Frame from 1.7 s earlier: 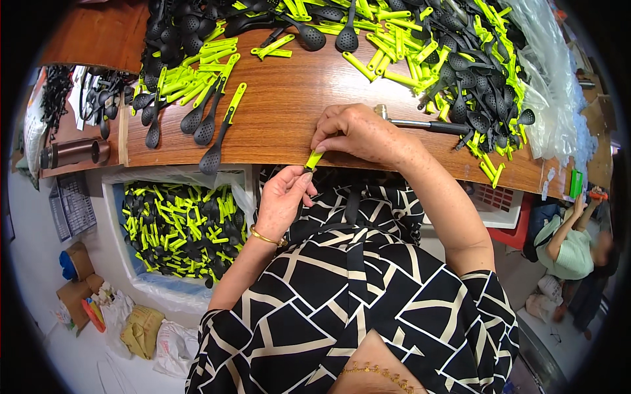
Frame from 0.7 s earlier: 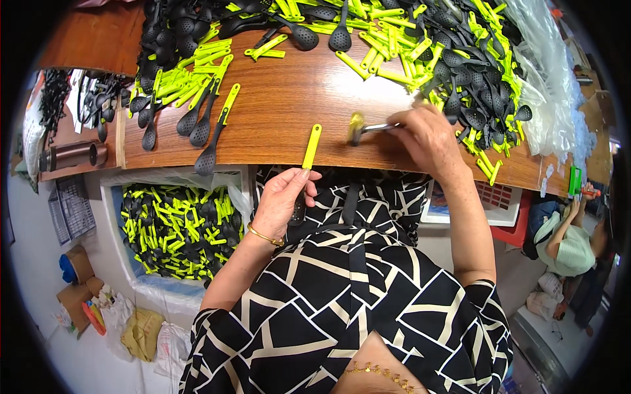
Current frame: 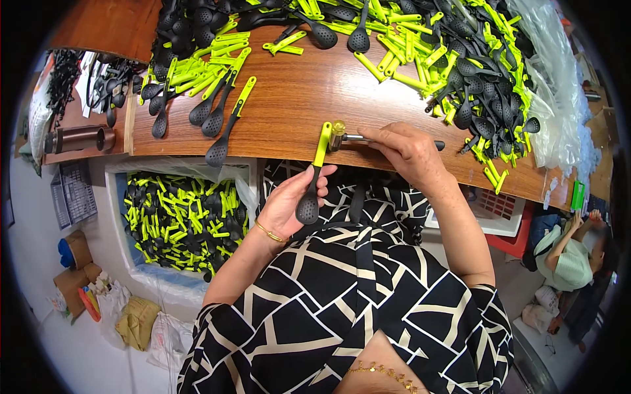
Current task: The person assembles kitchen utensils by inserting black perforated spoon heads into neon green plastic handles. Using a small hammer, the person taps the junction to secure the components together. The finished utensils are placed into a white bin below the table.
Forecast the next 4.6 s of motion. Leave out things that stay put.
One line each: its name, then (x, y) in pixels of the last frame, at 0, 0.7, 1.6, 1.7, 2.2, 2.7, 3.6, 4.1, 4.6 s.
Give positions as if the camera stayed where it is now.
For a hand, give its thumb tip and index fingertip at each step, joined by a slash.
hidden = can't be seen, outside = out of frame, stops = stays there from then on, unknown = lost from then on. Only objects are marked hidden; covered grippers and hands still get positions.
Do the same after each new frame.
small hammer: (380, 140) (378, 143) (440, 143) (440, 143) (405, 137) (369, 128) (445, 128) stops
black spoon with green handle: (315, 172) (303, 167) (188, 192) (237, 177) (310, 164) (309, 167) (224, 202) hidden hidden
black perforated spoon head: (360, 33) (360, 33) (360, 33) (360, 33) (360, 33) (360, 33) (360, 33) (365, 16) (364, 90)
neon green handle piece: hidden hidden hidden hidden hidden hidden hidden (392, 79) (428, 83)
left hand: (313, 170)/(330, 169) (308, 166)/(317, 169) (187, 192)/(198, 190) (237, 179)/(248, 178) (311, 167)/(322, 172) (312, 168)/(322, 173) (232, 214)/(226, 206) (369, 21)/(357, 12) (374, 74)/(378, 68)
right hand: (379, 147)/(366, 133) (379, 148)/(361, 132) (378, 77)/(379, 68) (378, 88)/(382, 75) (395, 138)/(388, 123) (357, 134)/(342, 118) (377, 74)/(380, 67) (398, 90)/(392, 74) (419, 85)/(423, 76)

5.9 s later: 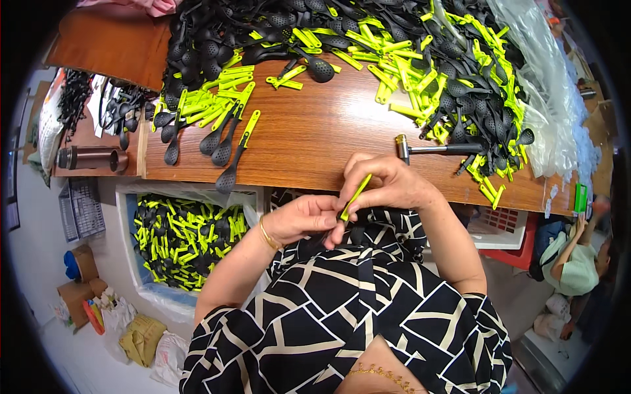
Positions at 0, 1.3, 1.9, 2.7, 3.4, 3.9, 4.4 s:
small hammer: (436, 150) (436, 150) (436, 150) (436, 150) (360, 164) (361, 162) (378, 161)
black perforated spoon head: (333, 225) (311, 219) (307, 221) (307, 223) (310, 223) (303, 218) (300, 215)
neon green handle piece: (357, 195) (313, 174) (310, 175) hidden hidden hidden hidden
neon green handle piece: (286, 84) (314, 169) (310, 172) (313, 171) (316, 172) (318, 178) (310, 172)
left hand: (333, 218)/(352, 216) (315, 196)/(325, 196) (311, 195)/(322, 198) (310, 191)/(322, 199) (313, 197)/(324, 198) (308, 197)/(318, 195) (309, 195)/(314, 196)
right hand: (351, 212)/(349, 200) (315, 172)/(317, 153) (311, 173)/(317, 152) (370, 159)/(374, 134) (357, 173)/(332, 160) (360, 170)/(343, 152) (375, 167)/(356, 153)

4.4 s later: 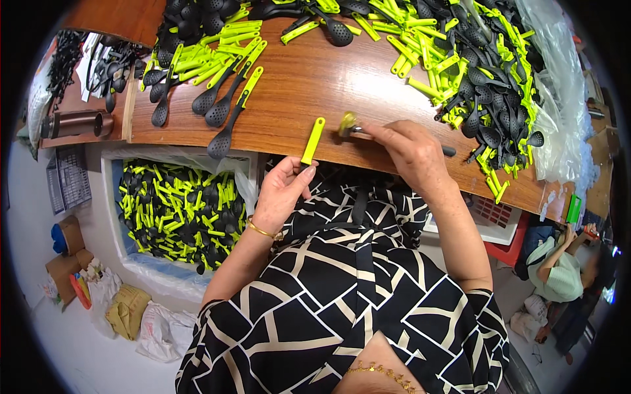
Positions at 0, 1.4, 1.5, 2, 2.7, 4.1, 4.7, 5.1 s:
small hammer: (392, 138) (437, 134) stops
black perforated spoon head: (333, 30) (338, 26) (347, 35) (364, 96) (363, 102) (330, 191) stops
neon green handle piece: hidden (409, 84) (411, 85) (404, 88) (397, 93) (332, 144) stops
neon green handle piece: hidden (347, 26) (347, 26) (347, 26) (347, 26) (347, 26) (334, 55) (343, 141)
left hand: (310, 166)/(315, 167) (346, 30)/(344, 28) (352, 40)/(357, 36) (364, 103)/(371, 85) (359, 109)/(370, 93) (334, 172)/(340, 177) stops
right hand: (386, 144)/(367, 126) (407, 94)/(408, 86) (408, 93)/(409, 84) (407, 94)/(404, 84) (401, 98)/(398, 88) (342, 156)/(342, 149) (337, 58)/(330, 44) (340, 138)/(345, 121)

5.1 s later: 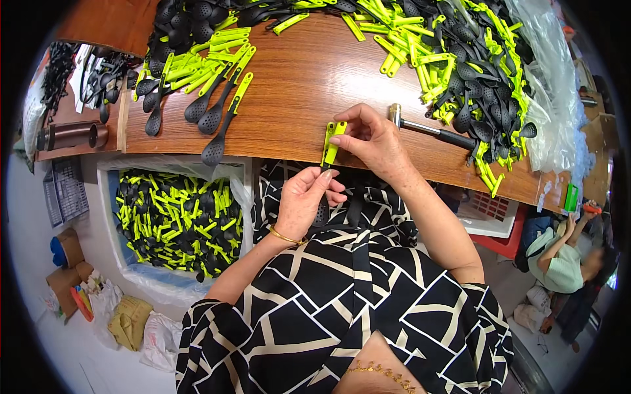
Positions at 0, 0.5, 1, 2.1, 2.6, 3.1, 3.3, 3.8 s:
small hammer: (430, 130) (430, 130) (416, 131) (384, 159) (424, 137) (436, 125) (440, 128) (373, 144)
black perforated spoon head: (322, 197) (320, 197) (321, 199) (319, 190) (303, 196) (265, 214) (306, 205) (305, 186)
neon green handle piece: (336, 142) (329, 145) (329, 144) (331, 143) (324, 159) (272, 169) (315, 155) (322, 138)
left hand: (328, 173)/(337, 175) (322, 168)/(334, 175) (325, 171)/(336, 173) (328, 172)/(330, 170) (314, 179)/(319, 178) (268, 193)/(279, 191) (314, 187)/(325, 178) (315, 165)/(322, 176)
right hand: (333, 139)/(337, 122) (330, 144)/(333, 123) (411, 136)/(409, 123) (375, 163)/(352, 146) (413, 138)/(406, 124) (405, 106)/(409, 97) (432, 132)/(432, 120) (364, 147)/(343, 135)

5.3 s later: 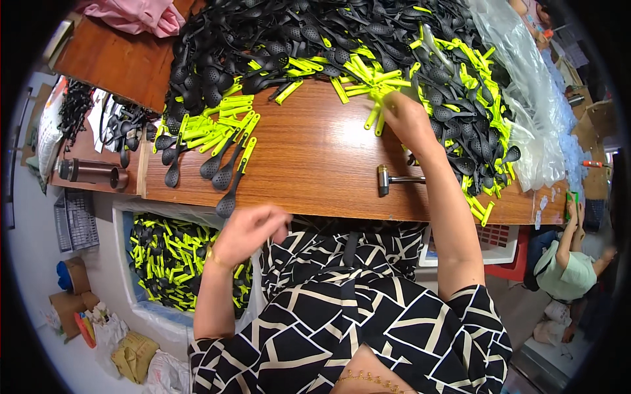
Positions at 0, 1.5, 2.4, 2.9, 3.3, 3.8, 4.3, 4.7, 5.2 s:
black perforated spoon head: hidden (337, 127) (317, 139) (323, 158) (334, 163) (335, 173) (319, 187) (322, 193) (313, 233)
neon green handle piece: hidden (384, 155) (372, 154) (374, 161) (375, 162) (367, 164) (351, 182) (352, 182) (345, 199)
left hand: (282, 220)/(287, 222) (355, 146)/(355, 120) (347, 151)/(334, 124) (332, 161)/(329, 125) (338, 166)/(340, 164) (341, 173)/(343, 167) (326, 188)/(327, 187) (327, 193)/(328, 186) (319, 224)/(331, 223)
right hand: (386, 110)/(388, 103) (375, 156)/(376, 150) (364, 151)/(370, 146) (365, 162)/(364, 153) (369, 168)/(368, 157) (363, 168)/(360, 158) (349, 187)/(347, 177) (348, 186)/(347, 175) (337, 213)/(329, 205)

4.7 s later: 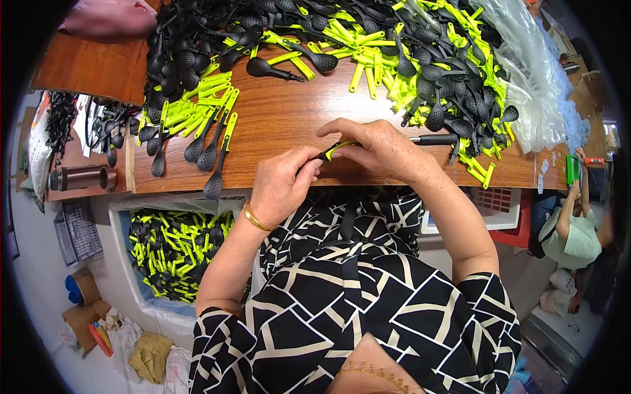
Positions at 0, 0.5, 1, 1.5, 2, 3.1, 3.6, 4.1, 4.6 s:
small hammer: (414, 140) (414, 140) (414, 140) (414, 140) (414, 140) (395, 143) (363, 167) (404, 149) (403, 149)
black perforated spoon head: (311, 163) (306, 207) (306, 211) (304, 210) (309, 213) (317, 215) (317, 217) (313, 218) (314, 212)
neon green handle piece: (341, 148) (335, 167) (328, 188) (326, 192) (326, 190) (318, 167) (321, 167) (323, 172) (320, 162)
left hand: (316, 162)/(317, 155) (312, 196)/(324, 194) (308, 195)/(326, 208) (301, 198)/(316, 213) (308, 198)/(326, 211) (317, 192)/(328, 193) (320, 194)/(328, 194) (315, 197)/(321, 192) (318, 192)/(320, 181)
right hand: (337, 152)/(335, 141) (329, 183)/(319, 176) (336, 191)/(331, 184) (336, 193)/(332, 187) (337, 194)/(332, 187) (400, 148)/(399, 139) (364, 172)/(352, 164) (397, 154)/(397, 145) (369, 72)/(377, 65)

